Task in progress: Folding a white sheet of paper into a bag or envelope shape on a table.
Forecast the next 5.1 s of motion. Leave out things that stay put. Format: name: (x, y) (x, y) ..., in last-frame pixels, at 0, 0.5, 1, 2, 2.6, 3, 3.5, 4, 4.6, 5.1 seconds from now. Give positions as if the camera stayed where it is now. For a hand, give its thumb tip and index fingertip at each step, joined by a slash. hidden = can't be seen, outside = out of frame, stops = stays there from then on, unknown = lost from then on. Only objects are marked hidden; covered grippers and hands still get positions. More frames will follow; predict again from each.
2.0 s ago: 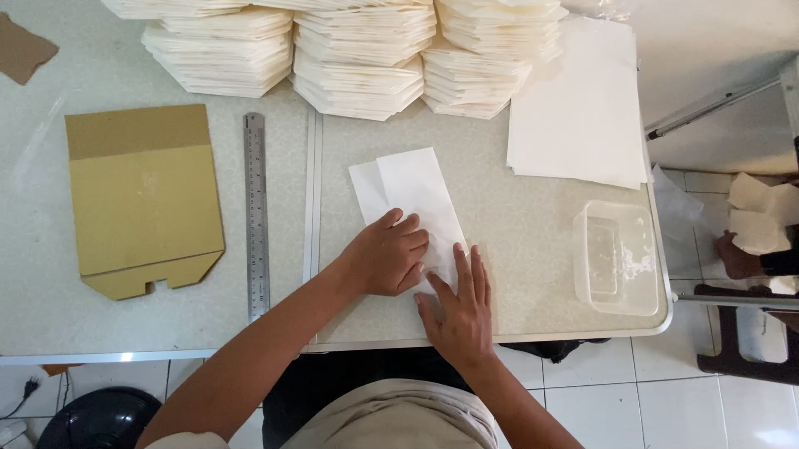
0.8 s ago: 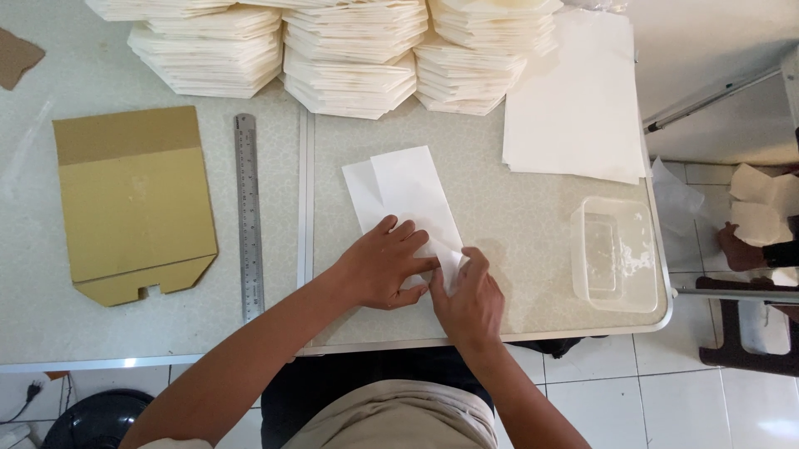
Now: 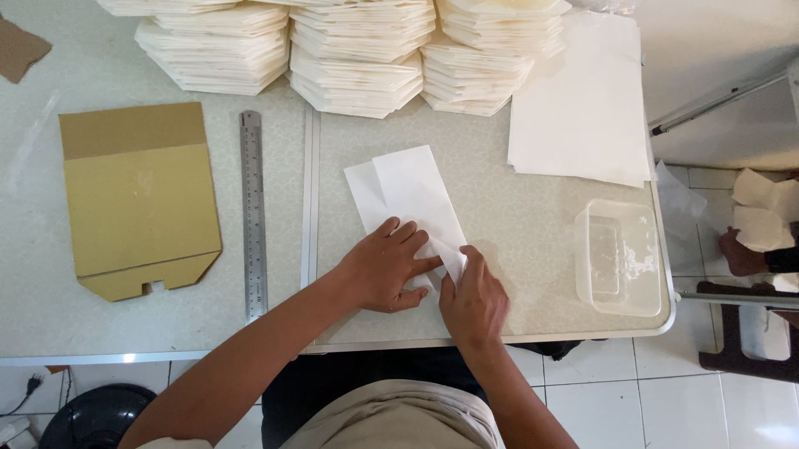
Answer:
left hand: (422, 292)/(439, 262) (427, 290)/(441, 253) (425, 289)/(437, 250) (409, 251)/(418, 240) (421, 244)/(417, 239) (421, 244)/(417, 238) (414, 238)/(420, 238) (409, 239)/(415, 236) (406, 241)/(415, 238) (408, 242)/(414, 230)
right hand: (456, 275)/(466, 250) (456, 251)/(455, 241) (469, 246)/(466, 237) (464, 289)/(458, 289) (449, 289)/(451, 289) (451, 293)/(457, 296) (393, 325)/(413, 264) (450, 256)/(446, 232) (429, 239)/(427, 233) (431, 236)/(428, 236)

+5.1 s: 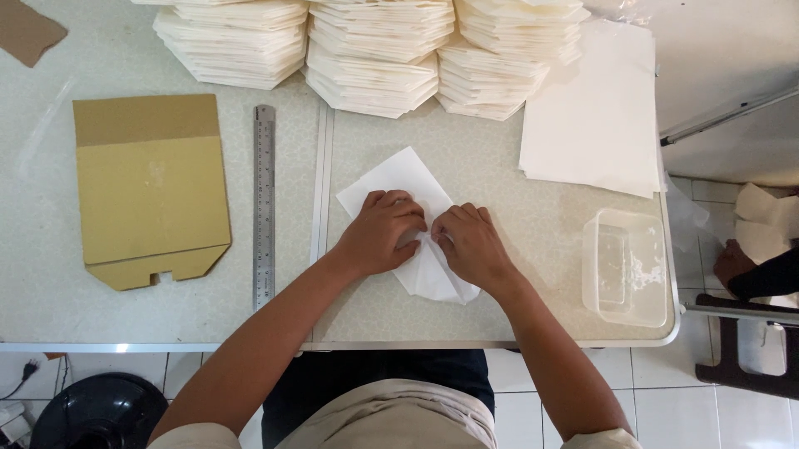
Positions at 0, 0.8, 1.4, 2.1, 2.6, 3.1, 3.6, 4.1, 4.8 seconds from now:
left hand: (418, 243)/(424, 232) (424, 239)/(410, 240) (422, 234)/(408, 239) (418, 231)/(412, 229) (418, 231)/(418, 231) (428, 228)/(418, 229) stops
right hand: (441, 238)/(438, 238) (430, 232)/(429, 232) (427, 231)/(425, 231) (440, 261)/(435, 226) (438, 289)/(432, 249) (434, 276)/(429, 235) (471, 253)/(468, 230) (461, 288)/(463, 245) (438, 274)/(440, 277)

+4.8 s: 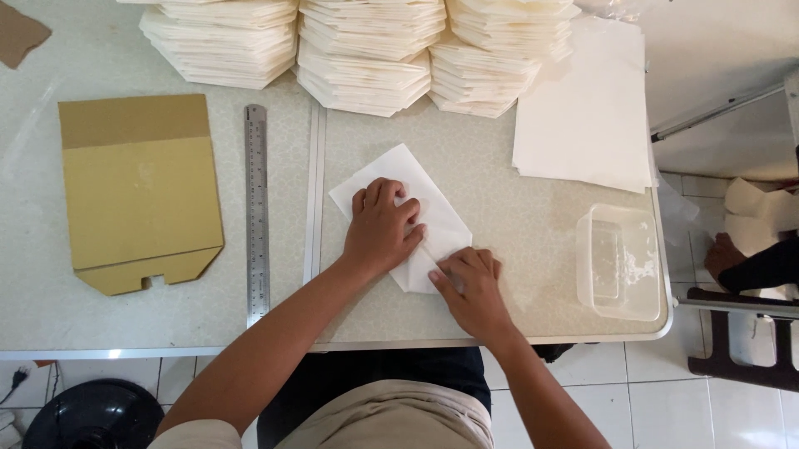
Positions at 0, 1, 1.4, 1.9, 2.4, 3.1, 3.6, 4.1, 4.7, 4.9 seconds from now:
folded white paper bag: (403, 220) (404, 220) (403, 220) (403, 219) (404, 220) (402, 222) (400, 224) (386, 220) stops
left hand: (420, 226)/(410, 226) (410, 234)/(410, 231) (418, 244)/(411, 232) (418, 245)/(409, 231) (419, 247)/(410, 232) (416, 250)/(411, 224) (408, 252)/(397, 238) (387, 242)/(376, 234) (390, 244)/(386, 241) (382, 238)/(376, 227)
right hand: (433, 273)/(435, 275) (429, 255)/(430, 264) (426, 260)/(430, 264) (409, 279)/(427, 256) (420, 291)/(436, 254) (464, 283)/(477, 254) (443, 285)/(456, 237) (404, 239)/(404, 223) stops

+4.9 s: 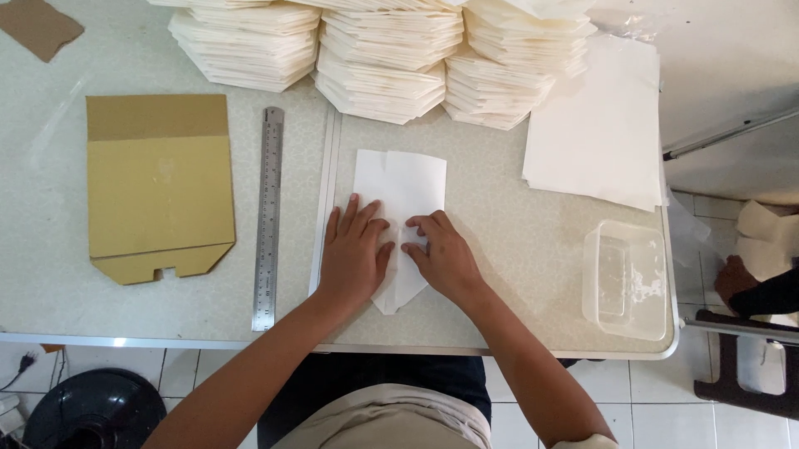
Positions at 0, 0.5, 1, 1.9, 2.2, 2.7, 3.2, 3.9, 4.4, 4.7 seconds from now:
folded white paper bag: (397, 226) (397, 228) (396, 228) (396, 227) (395, 229) (395, 232) (392, 236) (387, 242) (381, 243) (377, 244)
left hand: (391, 243)/(386, 231) (390, 247)/(388, 233) (391, 243)/(387, 240) (387, 242)/(385, 244) (386, 250)/(384, 251) (386, 261)/(380, 259) (387, 267)/(381, 266) (380, 284)/(375, 282) (379, 295)/(379, 291) (371, 299)/(371, 296)
right hand: (408, 245)/(408, 228) (407, 241)/(407, 234) (406, 243)/(406, 234) (412, 251)/(412, 250) (412, 255)/(413, 253) (417, 263)/(417, 262) (414, 262)/(411, 263) (412, 271)/(410, 272) (411, 275)/(407, 276) (410, 276)/(408, 279)

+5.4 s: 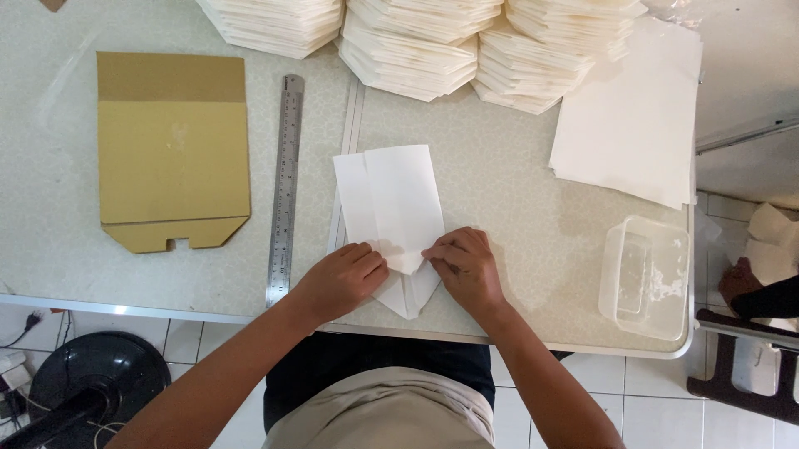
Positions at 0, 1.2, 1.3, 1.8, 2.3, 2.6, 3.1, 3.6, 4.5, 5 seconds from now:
folded white paper bag: (393, 224) (389, 222) (388, 222) (389, 223) (389, 222) (389, 223) (385, 225) (392, 208) (390, 202) (389, 199)
left hand: (378, 275)/(377, 271) (378, 273)/(381, 264) (379, 272)/(381, 263) (378, 269)/(379, 261) (390, 261)/(373, 262) (395, 264)/(376, 255) (394, 269)/(369, 263) (398, 246)/(379, 219) (398, 242)/(382, 214) (392, 247)/(389, 245)
right hand: (432, 252)/(426, 254) (416, 263)/(410, 265) (415, 261)/(411, 264) (424, 257)/(419, 251) (406, 267)/(421, 248) (399, 275)/(418, 248) (439, 284)/(428, 248) (407, 305)/(404, 274) (413, 264)/(412, 261) (412, 263)/(415, 261)

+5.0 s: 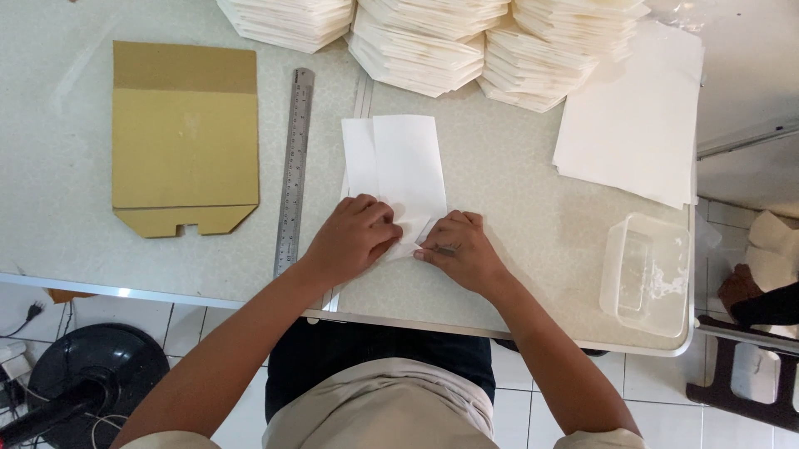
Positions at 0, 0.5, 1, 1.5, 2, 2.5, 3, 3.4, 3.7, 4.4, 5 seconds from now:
left hand: (397, 238)/(394, 236) (399, 254)/(390, 243) (396, 244)/(394, 245) (398, 247)/(386, 251) (392, 247)/(375, 246) (380, 226)/(382, 223) (375, 212)/(370, 210) (382, 248)/(373, 218) (385, 243)/(392, 219) (378, 221)/(381, 214) (387, 228)/(392, 224)
right hand: (417, 254)/(420, 253) (417, 245)/(419, 243) (411, 248)/(414, 247) (416, 245)/(419, 248) (418, 242)/(419, 245) (416, 245)/(420, 243) (416, 244)/(422, 240) (417, 246)/(421, 244) (414, 243)/(420, 241) (413, 244)/(424, 213) (416, 252)/(426, 232)

